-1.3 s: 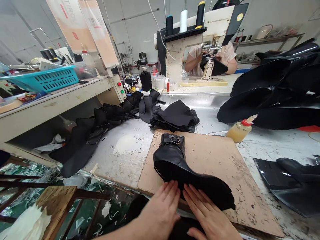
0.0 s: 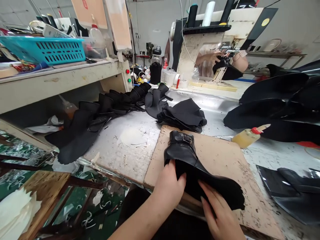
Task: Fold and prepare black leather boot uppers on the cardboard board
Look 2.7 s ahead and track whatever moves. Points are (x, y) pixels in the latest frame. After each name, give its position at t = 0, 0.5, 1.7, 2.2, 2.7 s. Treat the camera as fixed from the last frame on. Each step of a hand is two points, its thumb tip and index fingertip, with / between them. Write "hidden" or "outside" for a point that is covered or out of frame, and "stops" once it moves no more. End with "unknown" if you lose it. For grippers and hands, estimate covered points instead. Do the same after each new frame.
left hand: (181, 173)/(177, 159) (175, 170)/(178, 158) (177, 188)/(182, 172) (182, 192)/(182, 174) (183, 197)/(183, 178)
right hand: (205, 200)/(200, 182) (203, 192)/(194, 181) (188, 183)/(177, 172) unknown

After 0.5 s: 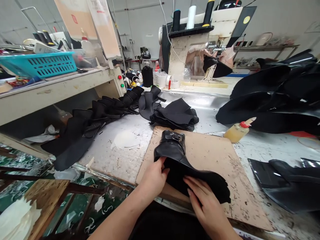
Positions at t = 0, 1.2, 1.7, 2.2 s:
left hand: (165, 170)/(168, 158) (166, 187)/(172, 171) (172, 191)/(172, 173) (173, 196)/(173, 177)
right hand: (191, 190)/(183, 180) (178, 182)/(168, 172) unknown

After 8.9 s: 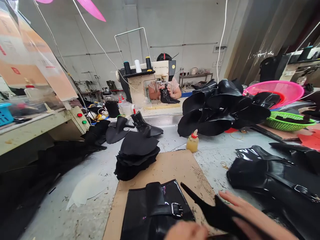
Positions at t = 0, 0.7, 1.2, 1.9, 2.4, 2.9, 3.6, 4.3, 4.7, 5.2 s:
black leather shaft panel with buckle: (155, 213) (155, 213) (155, 213) (159, 215) (158, 225) (158, 225) (160, 225) (157, 231) (155, 238) (158, 239)
black leather vamp piece with strap: hidden (213, 220) (215, 207) (217, 192) (189, 201) (187, 199) (188, 201) (188, 202) (200, 212) (201, 217)

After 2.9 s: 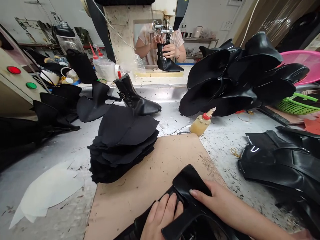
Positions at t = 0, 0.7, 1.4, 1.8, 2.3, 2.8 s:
black leather shaft panel with buckle: (153, 223) (155, 223) (151, 228) (148, 235) (152, 236) outside
black leather vamp piece with strap: (198, 207) (197, 207) (198, 208) (217, 224) (217, 230) (222, 231)
left hand: outside/(182, 201) (193, 232)/(182, 204) (185, 229)/(188, 190) (192, 238)/(187, 194) (190, 239)/(187, 195) (193, 239)/(188, 196)
right hand: (190, 190)/(187, 194) (189, 187)/(184, 187) (189, 189)/(186, 186) unknown

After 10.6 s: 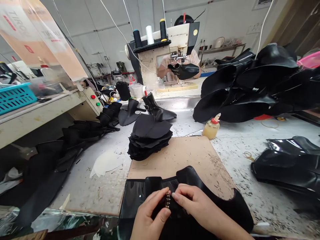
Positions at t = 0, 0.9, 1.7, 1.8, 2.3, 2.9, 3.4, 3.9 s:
black leather shaft panel with buckle: (149, 207) (148, 206) (152, 204) (151, 205) (155, 213) (159, 215) (159, 216) (158, 219)
black leather vamp piece with strap: (207, 203) (207, 202) (212, 200) (211, 200) (215, 201) (212, 201) (213, 201) (209, 201)
left hand: (167, 206)/(169, 190) (176, 214)/(174, 194) (180, 213)/(183, 196) (179, 208)/(181, 195) (183, 213)/(186, 196) (192, 213)/(189, 205) (183, 214)/(190, 200) (179, 221)/(192, 219)
right hand: (170, 193)/(182, 207) (175, 196)/(183, 209) (189, 204)/(176, 201) (190, 202)/(178, 189) (189, 204)/(185, 211) (205, 188)/(204, 204) (189, 211)/(181, 209) (203, 232)/(201, 235)

